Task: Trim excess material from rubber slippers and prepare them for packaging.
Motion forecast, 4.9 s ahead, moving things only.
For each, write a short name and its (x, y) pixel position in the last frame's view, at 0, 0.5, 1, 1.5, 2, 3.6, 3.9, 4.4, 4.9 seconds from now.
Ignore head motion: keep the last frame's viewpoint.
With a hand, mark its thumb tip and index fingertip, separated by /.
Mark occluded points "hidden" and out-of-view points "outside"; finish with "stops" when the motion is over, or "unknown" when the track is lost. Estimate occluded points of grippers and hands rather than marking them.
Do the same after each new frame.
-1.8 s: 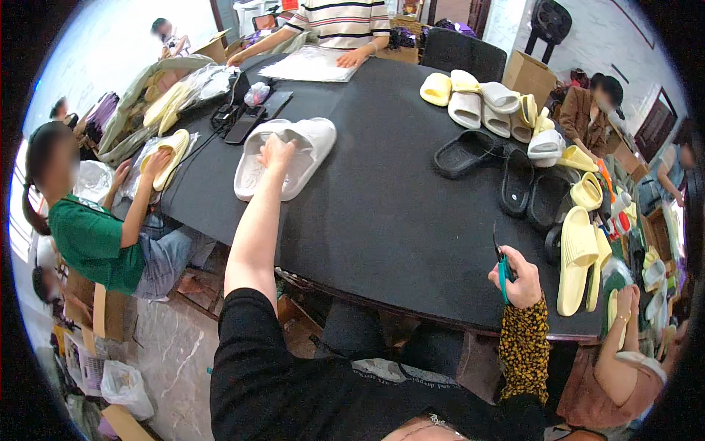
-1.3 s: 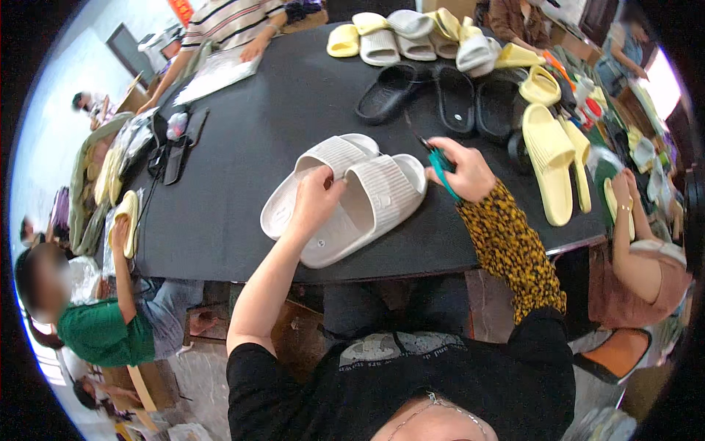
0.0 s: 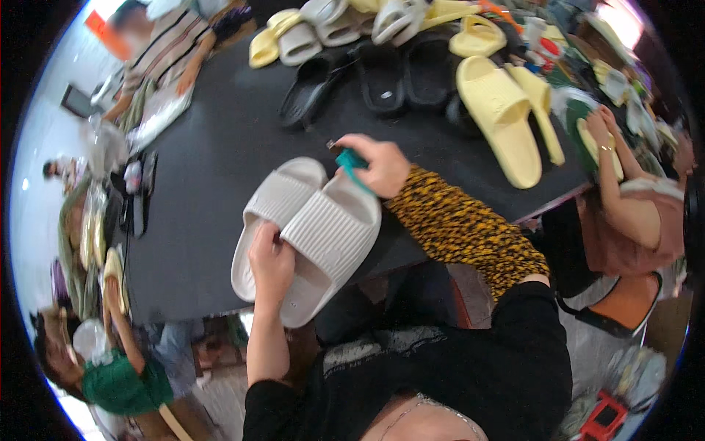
teal-handled scissors: (347, 158) (351, 194) (354, 202) (359, 186) (373, 165) (355, 181) (361, 175) (358, 191) (352, 188)
pair of light grey slippers: (307, 236) (257, 229) (251, 223) (249, 217) (220, 243) (271, 221) (270, 219) (262, 228) (290, 222)
left hand: (284, 235)/(280, 234) (251, 253)/(246, 245) (253, 258)/(247, 241) (252, 261)/(246, 242) (279, 248)/(269, 225) (301, 263)/(302, 242) (298, 261)/(297, 242) (272, 260)/(265, 237) (273, 260)/(269, 245)
right hand: (342, 173)/(338, 144) (360, 218)/(339, 179) (368, 223)/(347, 188) (358, 208)/(350, 186) (369, 194)/(358, 156) (360, 198)/(351, 161) (360, 191)/(355, 157) (356, 204)/(344, 201) (344, 191)/(333, 202)

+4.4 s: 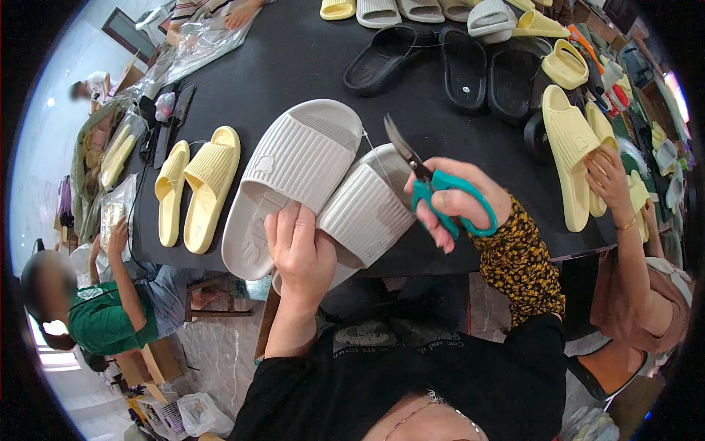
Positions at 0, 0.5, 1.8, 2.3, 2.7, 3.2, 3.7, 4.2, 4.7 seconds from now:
teal-handled scissors: (433, 185) (425, 179) (619, 304) (595, 289) (594, 280) (555, 297) (574, 301) (581, 290) (535, 318)
pair of light grey slippers: (319, 198) (370, 194) (551, 92) (639, 153) stops
yellow slipper: (172, 191) (172, 191) (172, 191) (172, 191) (172, 191) (152, 215) (349, 274) (456, 209) (460, 252)
yellow slipper: (211, 187) (211, 187) (211, 187) (211, 187) (211, 187) (224, 197) (490, 209) (512, 246) (514, 248)
left hand: (309, 229)/(311, 204) (310, 229)/(311, 213) (550, 30)/(543, 33) (541, 142)/(547, 114) (348, 180)/(341, 146) (181, 199)/(182, 197) (421, 103)/(416, 152) (479, 251)/(477, 245) (490, 239)/(494, 229)
right hand: (430, 200)/(412, 190) (418, 180)/(398, 186) (617, 303)/(619, 279) (589, 286)/(595, 272) (586, 286)/(590, 259) (536, 316)/(545, 271) (548, 328)/(559, 260) (562, 311)/(567, 265) (532, 348)/(508, 309)

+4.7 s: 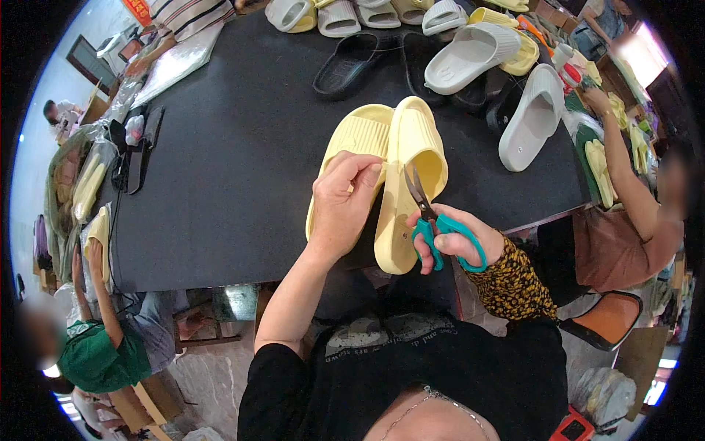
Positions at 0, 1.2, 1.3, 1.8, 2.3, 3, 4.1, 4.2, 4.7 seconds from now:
teal-handled scissors: (433, 222) (449, 193) (452, 189) (478, 185) (485, 172) (487, 169) (499, 169) stops
yellow slipper: (410, 182) (416, 185) (419, 185) (424, 182) (435, 175) (443, 171) (460, 163) stops
thin clear plastic tie: (381, 163) (297, 222) (270, 259) (267, 253) hidden hidden hidden hidden hidden
thin clear plastic tie: hidden hidden (378, 90) (378, 90) (403, 85) (195, 265) (277, 343) hidden hidden
left hand: (375, 169)/(377, 163) (274, 241)/(277, 235) (257, 261)/(259, 256) (247, 233)/(249, 224) (398, 98)/(384, 101) (177, 227)/(193, 237) (276, 352)/(271, 350) (288, 351)/(276, 348) (312, 352)/(306, 350)
right hand: (435, 242)/(411, 223) (436, 209)/(438, 182) (438, 204)/(439, 177) (461, 196)/(461, 170) (472, 174)/(479, 152) (475, 172)/(482, 148) (484, 169)/(493, 146) stops

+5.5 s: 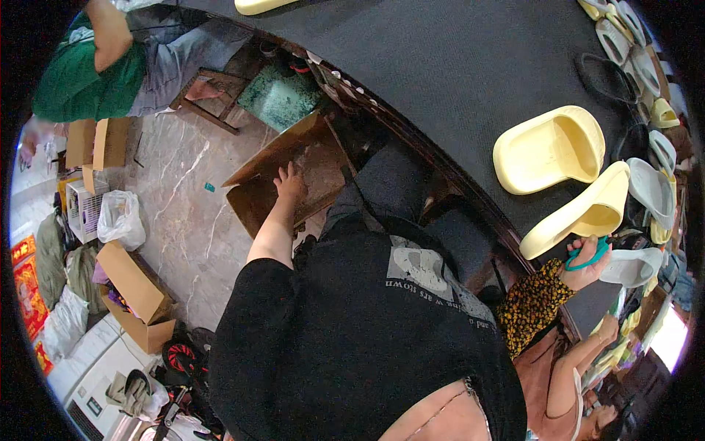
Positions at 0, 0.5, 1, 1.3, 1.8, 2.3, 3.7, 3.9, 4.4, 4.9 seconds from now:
teal-handled scissors: (593, 250) (593, 257) (594, 254) (594, 253) (585, 240) (583, 235) (589, 226) (585, 218) (622, 227) (620, 158)
yellow slipper: (549, 150) (549, 150) (549, 150) (549, 150) (549, 150) (549, 150) (568, 116) (564, 107) (592, 90) (525, 44)
yellow slipper: (582, 212) (586, 219) (584, 216) (586, 214) (566, 204) (568, 198) (567, 186) (564, 176) (593, 173) (552, 143)
left hand: (302, 187)/(299, 173) (301, 192)/(306, 191) (293, 175)/(298, 177) (309, 183)/(307, 183) (323, 158)/(316, 137) (357, 169)/(354, 162) (575, 169)/(563, 146) (581, 158)/(562, 137) (591, 135)/(573, 117) (527, 86)/(520, 82)
right hand: (593, 236)/(604, 233) (593, 240)/(603, 237) (595, 240)/(599, 239) (594, 237)/(602, 234) (582, 235)/(595, 230) (578, 225)/(594, 222) (582, 219)/(593, 214) (578, 212)/(589, 206) (615, 218)/(633, 219) (612, 157)/(618, 134)

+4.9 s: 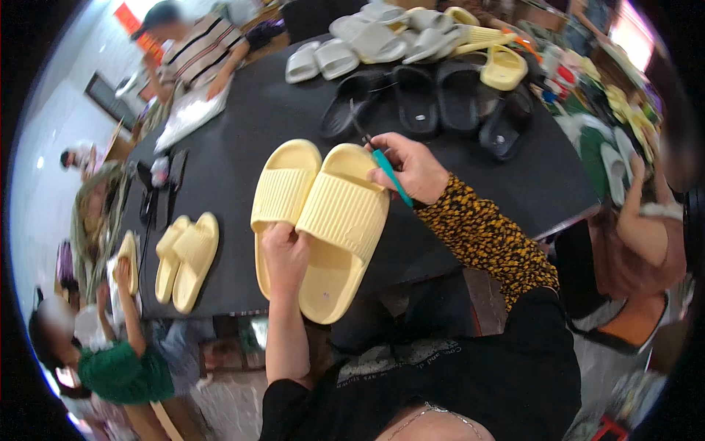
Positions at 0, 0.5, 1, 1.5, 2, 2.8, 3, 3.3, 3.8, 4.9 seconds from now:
teal-handled scissors: (380, 159) (358, 191) (364, 195) (372, 190) (369, 176) (355, 168) (351, 159) (351, 156) (363, 155) (390, 149)
yellow slipper: (281, 207) (257, 225) (255, 210) (260, 215) (273, 206) (278, 191) (276, 189) (283, 187) (290, 182) (317, 183)
yellow slipper: (342, 229) (309, 241) (305, 226) (319, 229) (329, 231) (332, 235) (330, 233) (341, 228) (341, 228) (358, 222)
left hand: (302, 226)/(299, 229) (279, 242)/(276, 245) (273, 229)/(270, 232) (283, 231)/(281, 230) (297, 232)/(297, 226) (301, 232)/(299, 229) (298, 231)/(296, 228) (305, 227)/(306, 220) (308, 226)/(311, 217) (334, 204)/(336, 194)
right hand: (368, 176)/(366, 149) (359, 215)/(347, 177) (367, 212)/(360, 180) (376, 210)/(367, 181) (372, 189)/(368, 163) (359, 178)/(356, 155) (358, 172)/(354, 147) (360, 173)/(357, 143) (366, 167)/(365, 141) (384, 159)/(389, 132)

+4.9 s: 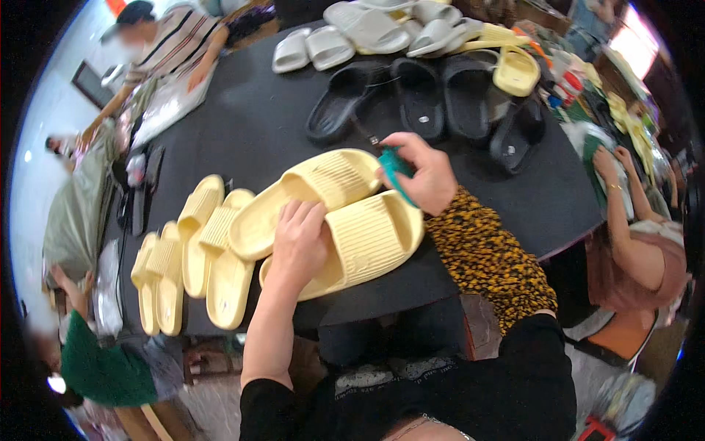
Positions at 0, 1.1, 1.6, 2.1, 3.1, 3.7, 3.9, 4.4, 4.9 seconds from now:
teal-handled scissors: (387, 161) (389, 172) (395, 159) (382, 143) (404, 134) (412, 126) (425, 121) (414, 125) (422, 121)
yellow slipper: (303, 198) (309, 207) (321, 202) (319, 208) (275, 173) (281, 202) (295, 205) (289, 215) (250, 162)
yellow slipper: (350, 244) (350, 265) (356, 261) (350, 259) (336, 203) (368, 212) (373, 201) (356, 205) (340, 176)
left hand: (322, 223)/(324, 212) (344, 232)/(342, 224) (341, 234)/(343, 224) (309, 237)/(314, 228) (295, 200)/(287, 193) (266, 195)/(264, 178) (282, 200)/(287, 185) (286, 194)/(284, 180) (247, 192)/(249, 174)
right hand: (380, 172)/(386, 141) (384, 180)/(382, 155) (395, 168)/(391, 141) (372, 151)/(388, 131) (396, 123)/(387, 126) (400, 134)/(398, 117) (411, 127)/(407, 112) (401, 132)/(399, 114) (409, 120)/(408, 111)

